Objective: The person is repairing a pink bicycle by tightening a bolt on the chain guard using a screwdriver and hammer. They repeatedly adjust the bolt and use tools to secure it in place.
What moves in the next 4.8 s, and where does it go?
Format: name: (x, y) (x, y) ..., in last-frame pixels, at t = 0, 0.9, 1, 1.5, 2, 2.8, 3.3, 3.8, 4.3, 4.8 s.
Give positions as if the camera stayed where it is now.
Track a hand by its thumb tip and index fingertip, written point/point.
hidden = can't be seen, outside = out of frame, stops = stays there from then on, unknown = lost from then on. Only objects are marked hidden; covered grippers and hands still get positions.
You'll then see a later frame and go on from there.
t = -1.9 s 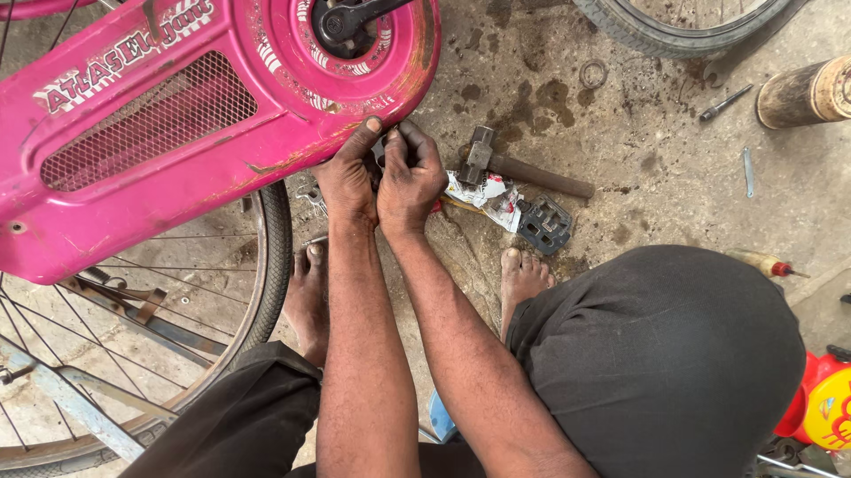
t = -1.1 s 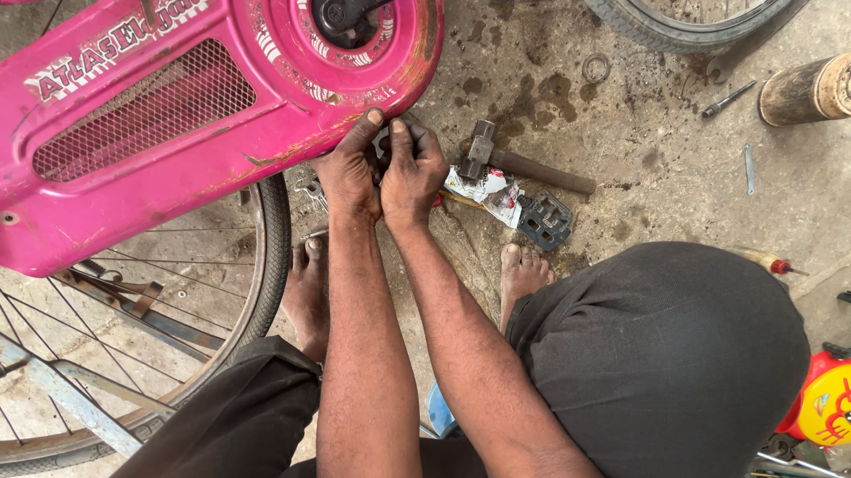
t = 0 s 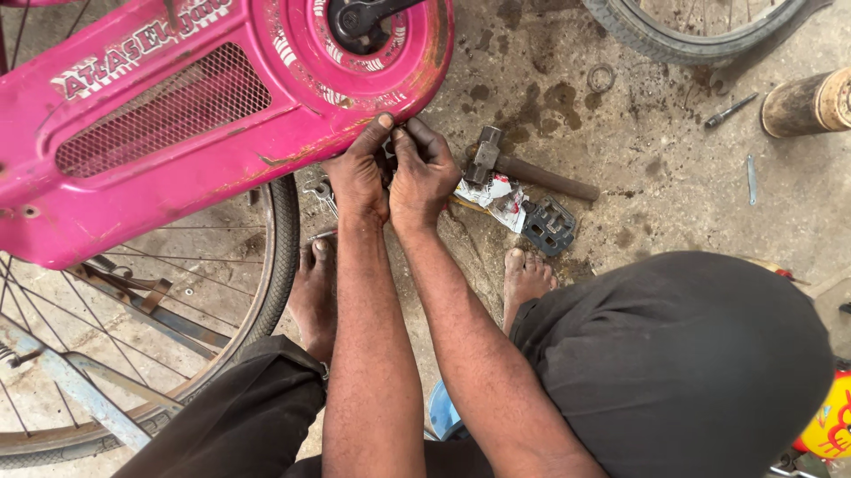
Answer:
left hand: (385, 120)/(361, 106) outside unknown
right hand: (399, 131)/(406, 118) (403, 69)/(409, 59) (428, 30)/(432, 10) outside outside (490, 270)/(492, 258) (529, 397)/(527, 398) (498, 333)/(492, 329) (467, 337)/(465, 329) (543, 322)/(543, 313)

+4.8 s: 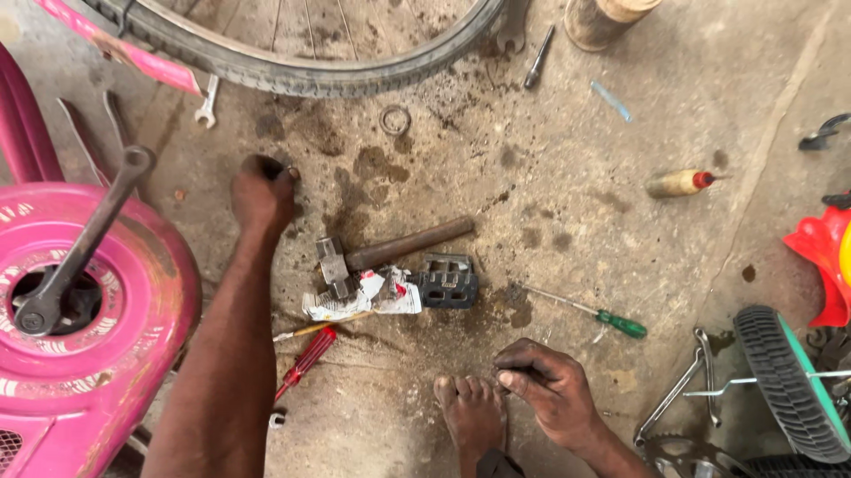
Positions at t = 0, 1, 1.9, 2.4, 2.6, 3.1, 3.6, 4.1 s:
small metal nut: (293, 173) hidden hidden hidden hidden (275, 353) hidden hidden
left hand: (291, 169)/(279, 166) (296, 174)/(289, 170) (321, 217)/(337, 213) (308, 383)/(314, 361) (306, 320)/(326, 306) (235, 342)/(301, 294) (276, 333)/(313, 294) (276, 338)/(288, 307)
right hand: (505, 378)/(501, 366) (499, 376)/(494, 369) (489, 274)/(480, 265) (346, 403)/(322, 396) (362, 368)/(343, 353) (348, 319)/(335, 304) (341, 325)/(331, 312) (329, 328)/(314, 318)

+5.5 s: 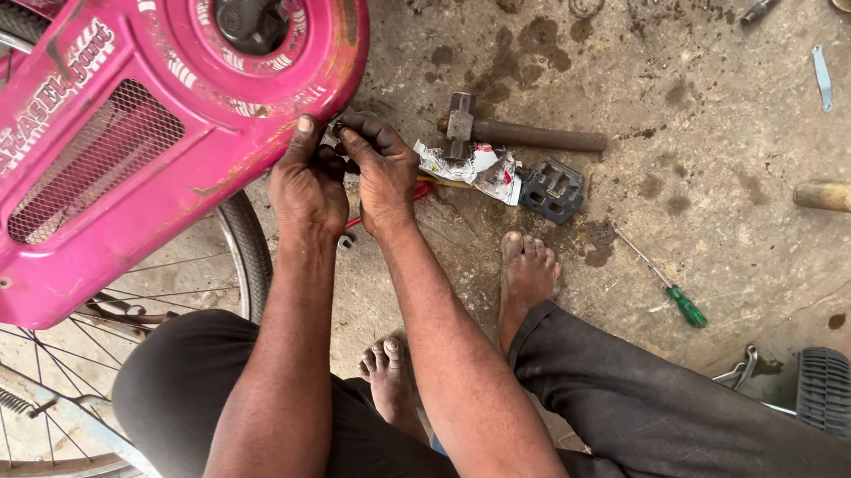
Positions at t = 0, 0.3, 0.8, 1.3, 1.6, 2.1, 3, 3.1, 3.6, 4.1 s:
left hand: (302, 119)/(303, 113) (300, 122)/(310, 115) (293, 139)/(300, 133) (295, 139)/(301, 129) (298, 139)/(311, 125) (301, 140)/(309, 132) (311, 155)/(313, 146) (314, 153)/(314, 143) (315, 151)/(313, 141) (324, 155)/(323, 144)
right hand: (346, 135)/(346, 117) (348, 131)/(351, 116) (352, 135)/(356, 121) (357, 124)/(356, 123) (357, 126)/(352, 125) (353, 127)/(351, 127) (347, 128)/(345, 124) (347, 125)/(345, 122) (356, 125)/(353, 117) (334, 120)/(342, 115)

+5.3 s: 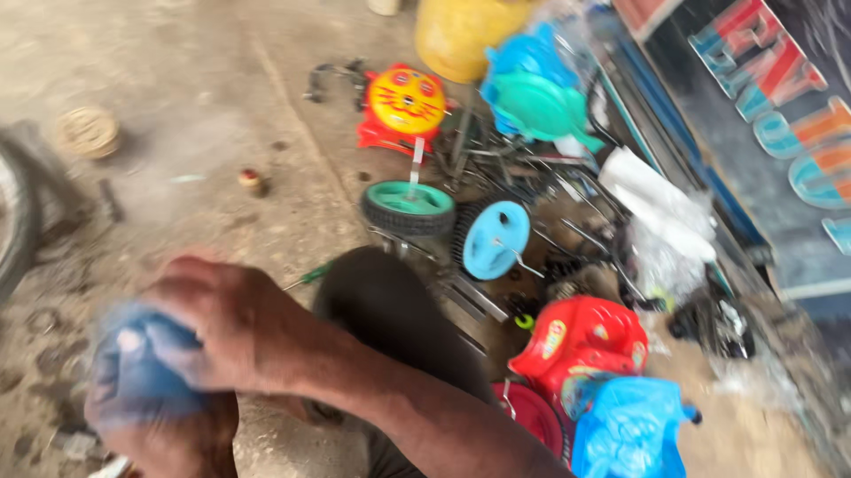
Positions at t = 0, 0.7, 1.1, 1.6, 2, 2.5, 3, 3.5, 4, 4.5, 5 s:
red plastic toy seat: (585, 343) (585, 343) (585, 343) (591, 380) (628, 425) (646, 396) (646, 396) (646, 396) (646, 396) hidden hidden
left hand: (139, 334)/(149, 316) (498, 282)/(506, 283) (526, 337)/(528, 346) (511, 318)/(512, 329) (516, 316)/(516, 324) (512, 317)/(513, 328) (523, 319)/(523, 331) (523, 316)/(524, 328) (520, 308)/(527, 312) (169, 367)/(185, 364) (153, 401)/(158, 398)
right hand: (150, 339)/(139, 315) (526, 294)/(539, 277) (549, 357)/(555, 345) (607, 331)/(611, 332) (723, 394)/(723, 393) (561, 312)/(553, 295) (558, 293)/(559, 284) (577, 299)/(584, 290) (621, 284)/(622, 278) (193, 395)/(177, 378) (168, 409)/(141, 390)

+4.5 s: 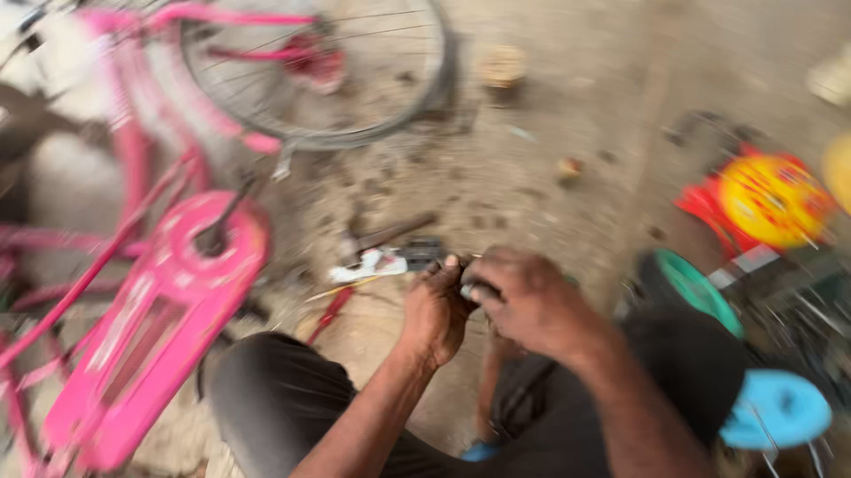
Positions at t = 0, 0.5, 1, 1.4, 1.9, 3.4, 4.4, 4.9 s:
flat silver washer: hidden hidden (402, 279) (407, 268) (413, 268) (392, 276) (320, 295) (333, 290)
left hand: (448, 257)/(457, 263) (405, 262)/(409, 263) (375, 248)/(404, 245) (375, 241)/(411, 234) (386, 239)/(422, 231) (365, 246)/(396, 236) (283, 284)/(305, 265) (302, 275)/(321, 257)
right hand: (469, 294)/(468, 275) (413, 276)/(409, 251) (420, 255)/(417, 248) (432, 256)/(428, 244) (428, 270)/(420, 260) (404, 280)/(398, 266) (329, 276)/(316, 263) (335, 272)/(326, 264)

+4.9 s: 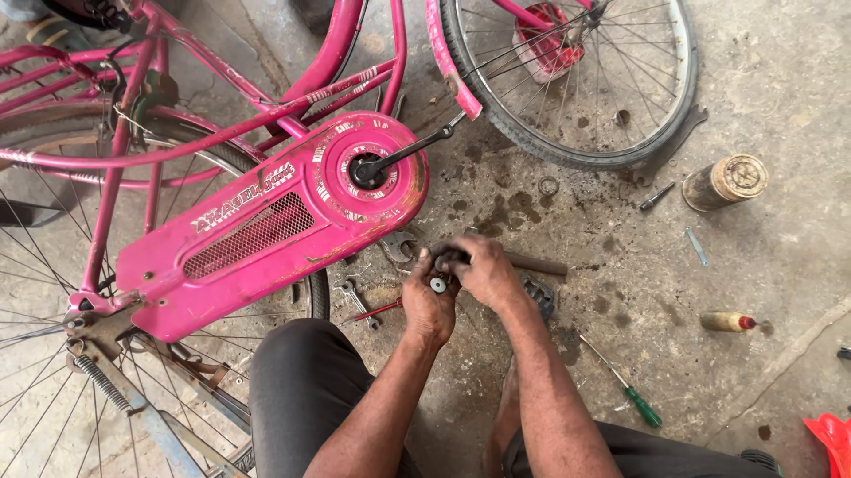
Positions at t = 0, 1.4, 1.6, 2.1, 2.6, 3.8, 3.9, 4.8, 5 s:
small metal bolt: hidden (445, 263) hidden hidden hidden (404, 254) (400, 255) (379, 241) (381, 241)
flat silver washer: (437, 284) (438, 281) (438, 281) (434, 284) (428, 285) (367, 278) (372, 267) (366, 250) (367, 250)
left hand: (420, 252)/(443, 244) (423, 253)/(443, 247) (428, 256)/(442, 247) (428, 260)/(439, 254) (414, 259)/(429, 251) (350, 257)/(364, 258) (347, 254)/(363, 257) (356, 236)/(358, 237) (359, 236)/(360, 238)
right hand: (449, 267)/(444, 254) (449, 268)/(452, 260) (446, 268)/(447, 261) (439, 268)/(439, 255) (435, 270)/(437, 260) (405, 253)/(407, 244) (403, 257)/(404, 248) (385, 245)/(386, 238) (387, 246)/(388, 238)

